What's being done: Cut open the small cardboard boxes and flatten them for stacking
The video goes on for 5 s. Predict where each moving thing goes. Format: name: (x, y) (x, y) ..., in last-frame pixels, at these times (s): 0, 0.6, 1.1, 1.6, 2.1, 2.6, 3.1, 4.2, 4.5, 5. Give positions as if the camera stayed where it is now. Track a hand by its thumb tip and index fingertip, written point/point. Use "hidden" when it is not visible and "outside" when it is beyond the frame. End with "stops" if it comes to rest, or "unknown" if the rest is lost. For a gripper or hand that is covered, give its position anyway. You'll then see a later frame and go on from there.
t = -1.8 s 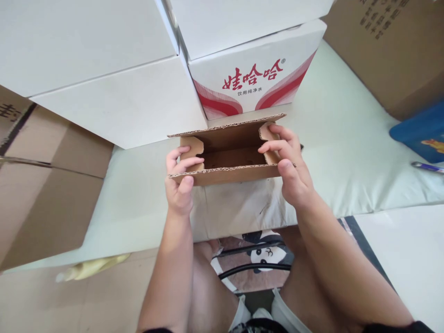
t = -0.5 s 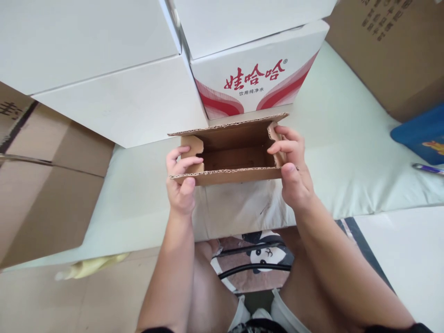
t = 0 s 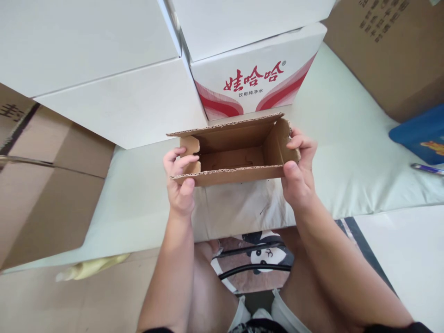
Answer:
left hand: (192, 182)/(198, 161) (196, 187)/(189, 162) (194, 186)/(177, 161) (191, 185)/(173, 160) (189, 182)/(173, 158) (189, 181)/(176, 156) stops
right hand: (286, 166)/(283, 148) (285, 166)/(282, 141) (283, 168)/(282, 141) (281, 168)/(280, 141) (275, 166)/(277, 140) stops

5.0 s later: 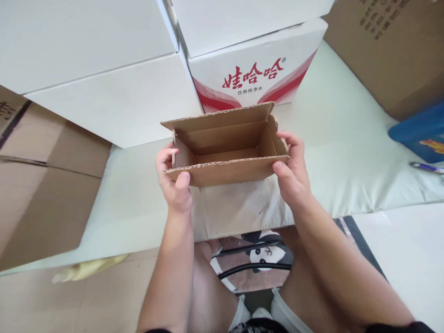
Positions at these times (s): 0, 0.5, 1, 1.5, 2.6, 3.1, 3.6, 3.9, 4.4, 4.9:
small brown cardboard box: (224, 147) (224, 147) (224, 147) (225, 147) (225, 147) (225, 147) (223, 145) (222, 144) (208, 142) (206, 127)
left hand: (187, 177)/(175, 154) (188, 177)/(175, 153) (187, 178)/(175, 152) (187, 177)/(176, 152) (188, 177)/(175, 152) (187, 177)/(176, 154) (186, 177)/(173, 156) (185, 177)/(172, 156) (161, 174)/(150, 163) (132, 167)/(150, 162)
right hand: (272, 163)/(276, 136) (272, 164)/(277, 135) (271, 163)/(275, 135) (271, 164)/(275, 136) (272, 164)/(274, 135) (270, 166)/(277, 134) (248, 177)/(268, 133) (247, 176)/(264, 136) (246, 174)/(261, 138) (278, 160)/(281, 133)

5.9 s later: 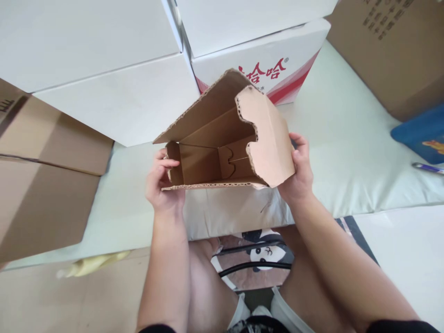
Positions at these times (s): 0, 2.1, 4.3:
small brown cardboard box: (228, 141) (232, 163) hidden
left hand: (159, 166)/(173, 168) (218, 214)/(238, 208) unknown
right hand: (294, 150)/(288, 138) (224, 228)/(216, 205) (270, 155)/(260, 155)

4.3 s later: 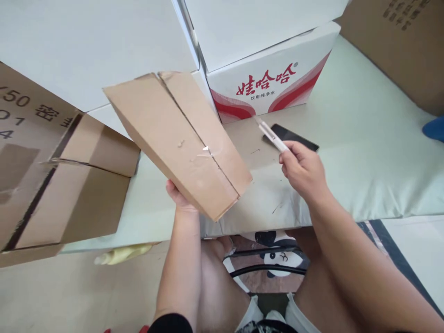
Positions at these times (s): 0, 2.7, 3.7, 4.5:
small brown cardboard box: hidden hidden (241, 150) (245, 168)
white utility knife: (273, 138) (268, 165) hidden hidden
right hand: (281, 155)/(271, 155) (271, 168)/(263, 155) (255, 175)/(288, 136) (284, 169)/(278, 151)

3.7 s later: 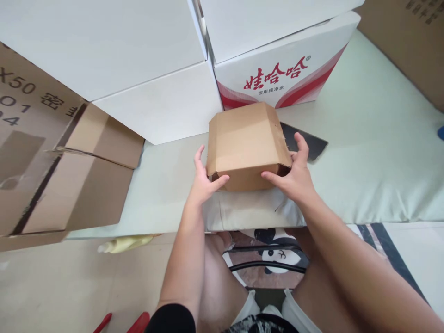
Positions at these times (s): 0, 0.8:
small brown cardboard box: (246, 146) (249, 164)
left hand: (227, 179)/(202, 146) (201, 168)/(185, 148)
right hand: (260, 172)/(295, 133) (290, 167)/(285, 148)

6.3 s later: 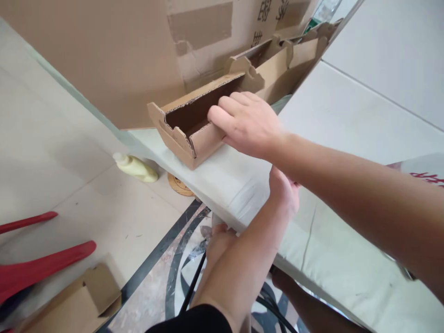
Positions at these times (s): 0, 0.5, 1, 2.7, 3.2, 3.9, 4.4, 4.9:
small brown cardboard box with shipping label: (205, 118) outside outside outside (422, 234) (423, 250) (383, 187) (386, 188)
white utility knife: (403, 249) (403, 249) hidden hidden hidden hidden (407, 240) (391, 236)
left hand: (282, 151)/(296, 152) (306, 172)/(306, 180) outside outside/(427, 190) (405, 226)/(396, 178) (401, 230)/(383, 171) (355, 170)/(351, 170) unknown
right hand: (220, 123)/(208, 123) outside outside/(432, 270) unknown

